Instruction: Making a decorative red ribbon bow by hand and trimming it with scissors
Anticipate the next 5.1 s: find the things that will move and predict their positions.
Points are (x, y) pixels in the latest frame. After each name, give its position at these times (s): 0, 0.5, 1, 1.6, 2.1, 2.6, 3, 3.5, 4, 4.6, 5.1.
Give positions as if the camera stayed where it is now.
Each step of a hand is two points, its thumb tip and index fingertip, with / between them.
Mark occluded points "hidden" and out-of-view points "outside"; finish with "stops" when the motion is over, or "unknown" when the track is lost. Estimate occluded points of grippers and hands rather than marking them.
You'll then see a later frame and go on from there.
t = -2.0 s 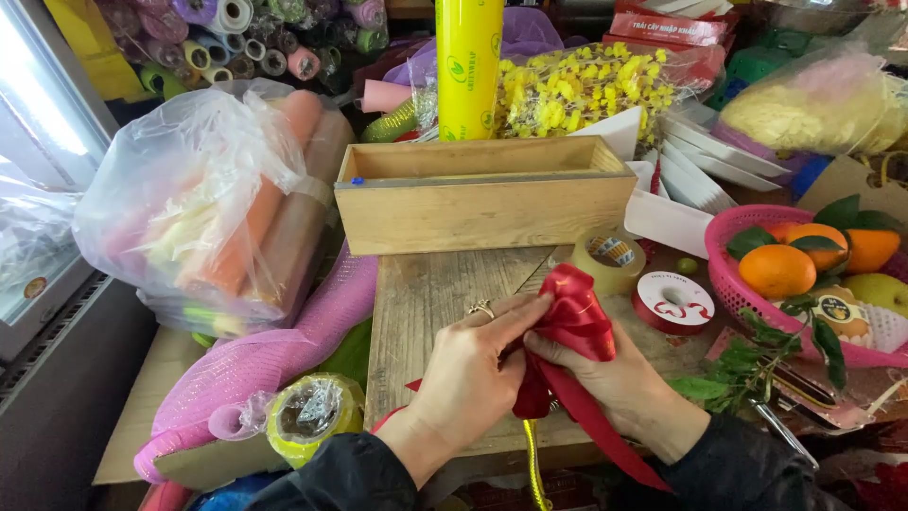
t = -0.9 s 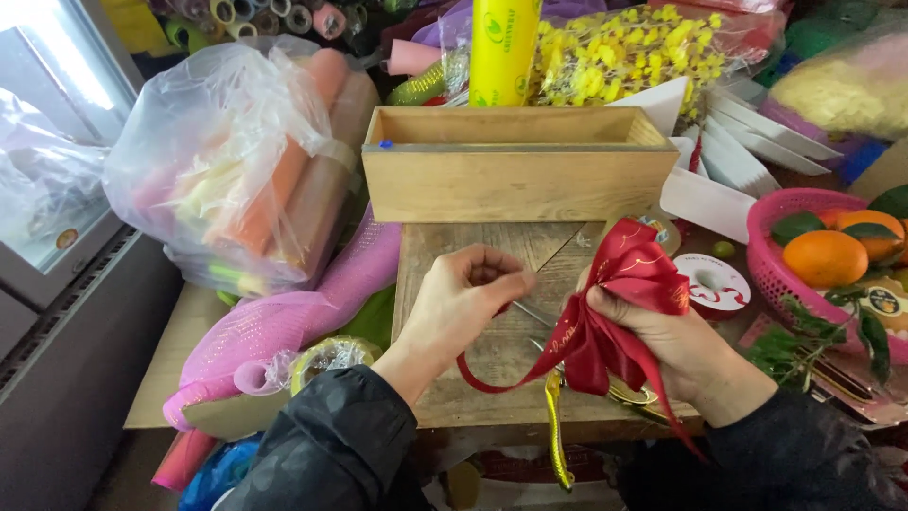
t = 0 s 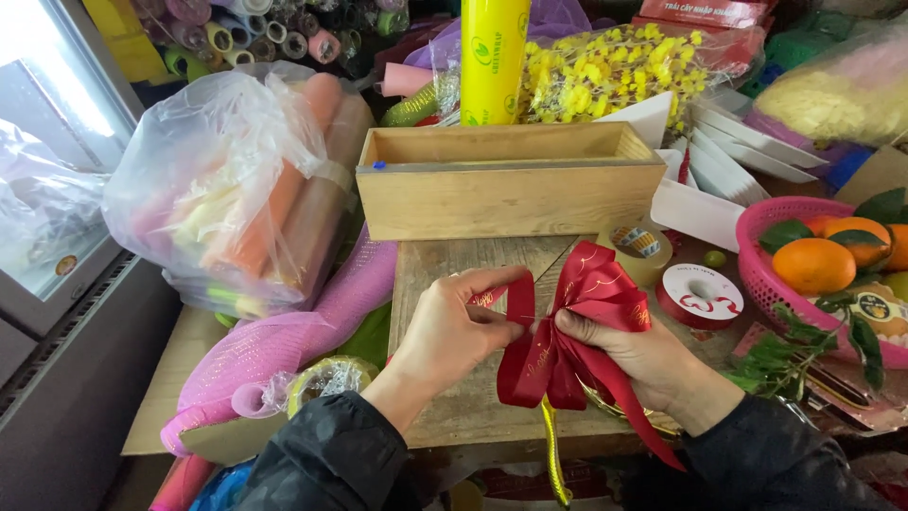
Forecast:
red ribbon bow: (570, 326) (567, 327) (568, 328) (563, 338) (561, 310) (528, 293) (453, 277) (398, 275) (393, 273) (418, 304) (443, 276)
left hand: (522, 330)/(523, 271) (515, 331)/(527, 270) (522, 330)/(527, 266) (536, 354)/(542, 283) (562, 336)/(530, 310) (534, 309)/(518, 300) (467, 284)/(454, 278) (390, 283)/(383, 281) (390, 286)/(381, 281) (421, 309)/(411, 305) (441, 286)/(433, 281)
right hand: (548, 318)/(558, 310) (546, 317)/(557, 299) (540, 316)/(556, 305) (533, 346)/(539, 323) (521, 318)/(530, 298) (529, 294)/(531, 279) (534, 301)/(531, 280) outside outside (495, 369)/(495, 353) (486, 329)/(467, 294)

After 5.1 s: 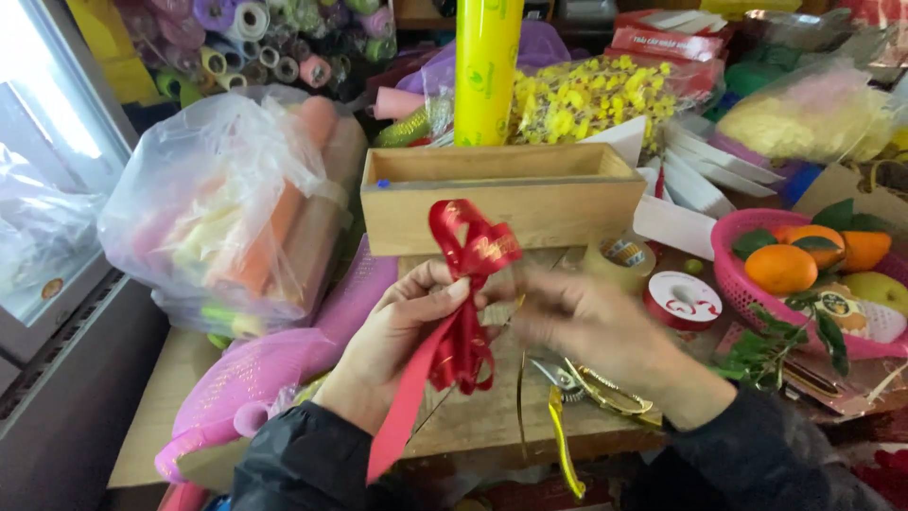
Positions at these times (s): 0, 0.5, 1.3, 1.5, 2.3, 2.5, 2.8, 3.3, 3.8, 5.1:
red ribbon bow: (465, 284) (447, 287) (422, 280) (395, 280) (427, 282) (429, 287) (455, 286) (455, 284) (514, 304) (517, 296)
gold-handled scissors: (603, 386) (567, 345) (633, 322) stops
yellow-handled pruning shears: (563, 393) (563, 393) (566, 388) (592, 390) (564, 396) (584, 346) (591, 350) stops
gold twist tie: (521, 348) (478, 361) (470, 344) (454, 339) (475, 335) (476, 340) (491, 333) (534, 322) (537, 345) (487, 357)
left hand: (464, 293)/(456, 289) (440, 287)/(434, 276) (417, 285)/(424, 274) (392, 286)/(413, 273) (421, 284)/(424, 278) (432, 287)/(430, 279) (445, 286)/(443, 276) (450, 289)/(438, 287) (494, 320)/(495, 314) (476, 330)/(493, 319)
right hand: (506, 331)/(484, 301) (527, 371)/(535, 329) (547, 464)/(575, 365) (620, 436)/(616, 394) (581, 418)/(565, 394) (569, 381)/(584, 333) (501, 344)/(485, 344) (560, 335)/(570, 347) (516, 332)/(517, 339) (497, 340)/(475, 333)

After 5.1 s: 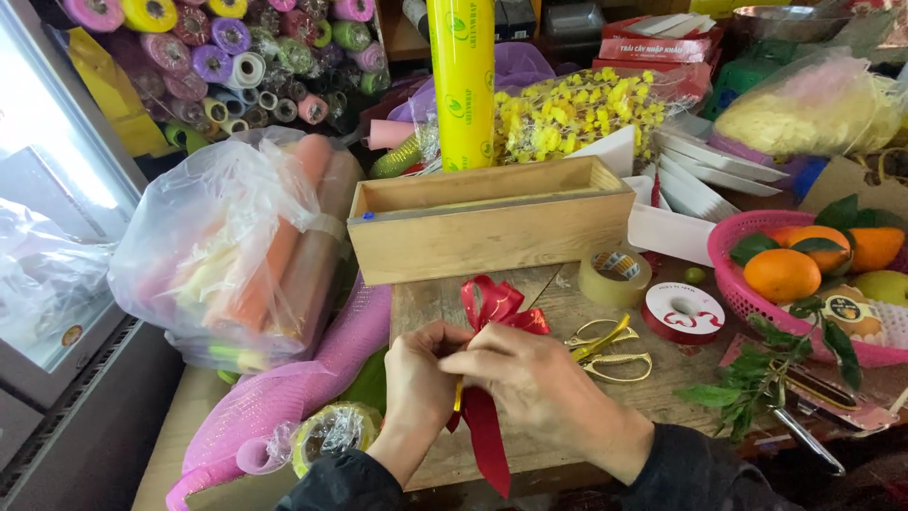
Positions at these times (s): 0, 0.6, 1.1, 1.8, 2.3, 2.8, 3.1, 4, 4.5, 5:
red ribbon bow: (494, 324) (475, 336) (484, 336) (478, 335) (493, 345) (524, 362) (550, 311) (521, 336) (517, 342) (509, 342)
gold twist tie: (458, 390) (489, 311) (501, 317) (507, 312) (520, 341) (543, 310) (544, 323) (546, 356) (531, 341) (533, 325)
left hand: (459, 359)/(476, 347) (471, 321)/(470, 316) (478, 321)/(483, 318) (470, 321)/(478, 319) (492, 324)/(498, 329) (527, 339)/(530, 323) (522, 352)/(541, 340) (522, 346)/(530, 333) (515, 346)/(523, 332) (510, 346)/(515, 339)
right hand: (469, 372)/(446, 366) (532, 314)/(516, 310) (535, 324)/(519, 318) (524, 348)/(511, 312) (545, 341)/(506, 349) (539, 308)/(535, 313) (540, 329)/(553, 335) (542, 334)/(540, 335) (536, 339)/(533, 339) (551, 360)/(551, 310)

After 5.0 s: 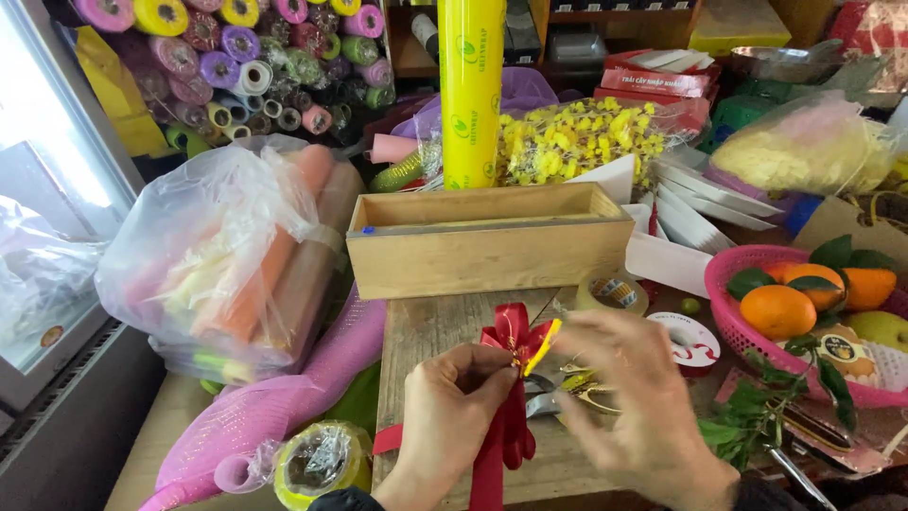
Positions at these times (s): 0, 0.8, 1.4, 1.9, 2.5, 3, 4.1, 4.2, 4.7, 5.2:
red ribbon bow: (511, 369) (504, 388) (447, 378) (443, 345) (517, 377) (523, 382) (523, 367) (527, 365) (554, 354) (548, 366)
gold twist tie: (536, 352) (502, 377) (454, 355) (448, 336) (523, 373) (530, 369) (520, 353) (522, 353) (559, 349) (554, 365)
left hand: (512, 373)/(517, 366) (503, 408)/(502, 376) (432, 361)/(434, 360) (448, 355)/(437, 342) (515, 367)/(489, 338) (523, 378)/(514, 369) (517, 352)/(512, 351) (518, 349)/(513, 350) (520, 365)/(524, 368) (557, 389)/(540, 399)
right hand: (555, 391)/(557, 339) (519, 393)/(512, 390) (532, 346)/(541, 356) (485, 353)/(476, 333) (523, 345)/(519, 335) (533, 337)/(556, 339) (542, 322)/(560, 333) (543, 319)/(562, 330) (571, 304)/(590, 317) (552, 318)/(575, 326)

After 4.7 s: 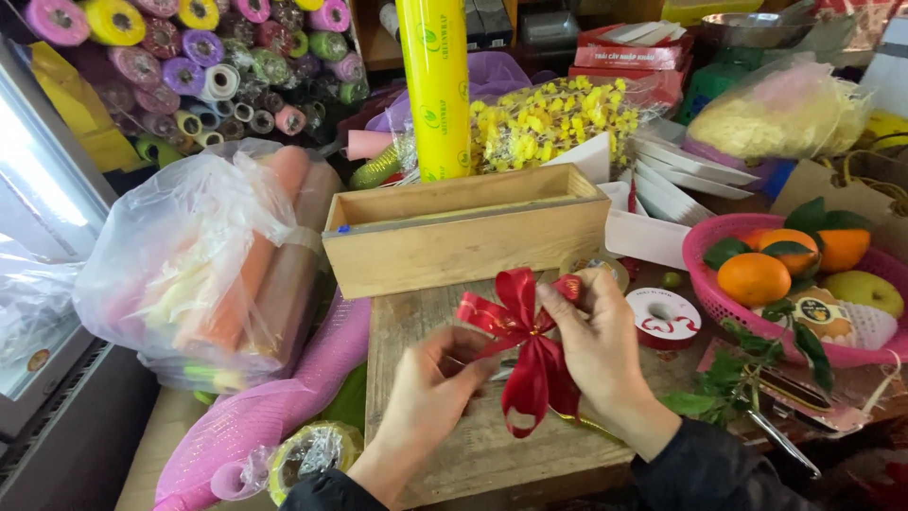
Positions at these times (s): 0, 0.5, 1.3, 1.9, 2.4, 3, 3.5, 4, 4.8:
red ribbon bow: (529, 341) (523, 353) (480, 328) (502, 340) (540, 336) (544, 299) (431, 346) (419, 344) (417, 344)
gold-handled scissors: (482, 362) (482, 362) (482, 362) (482, 362) (482, 362) (482, 362) (482, 362) (519, 355) (540, 342)
yellow-handled pruning shears: (567, 414) (567, 414) (567, 414) (567, 414) (567, 414) (567, 414) (567, 414) (530, 423) (538, 431)
gold twist tie: (533, 335) (529, 352) (481, 324) (502, 340) (540, 333) (544, 296) hidden hidden hidden
left hand: (494, 354)/(500, 357) (532, 375)/(516, 387) (481, 332)/(483, 336) (493, 347)/(495, 344) (485, 375)/(482, 342) (462, 391)/(461, 400) (415, 369)/(413, 364) (422, 372)/(437, 365) (409, 389)/(418, 361)
right hand: (544, 290)/(564, 301) (525, 305)/(548, 311) (508, 360)/(504, 313) (531, 381)/(514, 355) (569, 314)/(553, 294) (561, 271)/(554, 257) (567, 334)/(550, 315) (583, 393)/(569, 393) (589, 353)/(575, 334)

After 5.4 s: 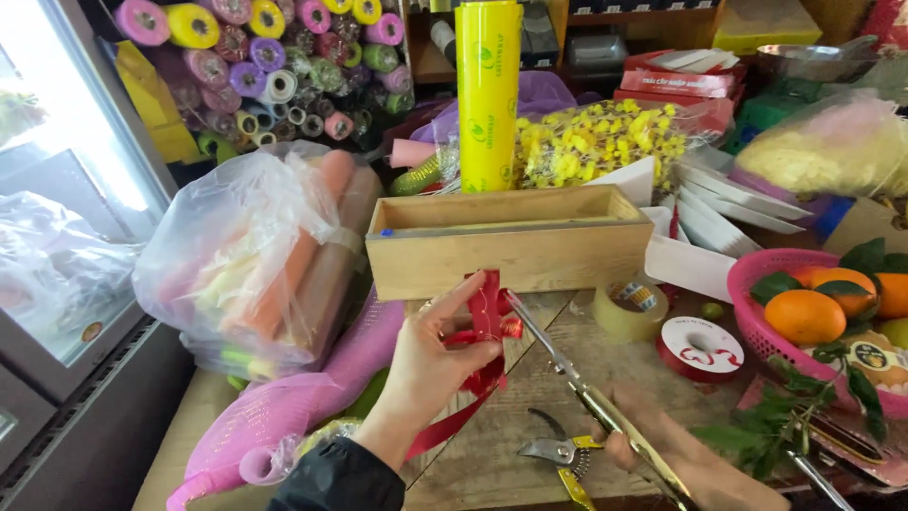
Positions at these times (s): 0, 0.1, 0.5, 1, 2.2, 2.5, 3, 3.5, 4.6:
red ribbon bow: (485, 326) (488, 320) (489, 322) (486, 321) (453, 298) (452, 302) (452, 304) (439, 291) (719, 372)
gold-handled scissors: (585, 390) (580, 392) (554, 404) (567, 403) (544, 404) (542, 406) (540, 411) (553, 401) hidden
left hand: (498, 350)/(485, 277) (500, 353)/(487, 276) (505, 362)/(490, 278) (509, 362)/(488, 274) (499, 351)/(459, 268) (500, 349)/(457, 270) (500, 349)/(455, 269) (480, 348)/(442, 271) (457, 347)/(470, 311)
right hand: (617, 439)/(602, 395) (596, 418)/(591, 404) (586, 438)/(579, 441) (580, 431)/(589, 431) (564, 384)/(502, 441) (557, 387)/(516, 446) (547, 390)/(535, 457) (576, 386)/(525, 422) (774, 405)/(772, 376)

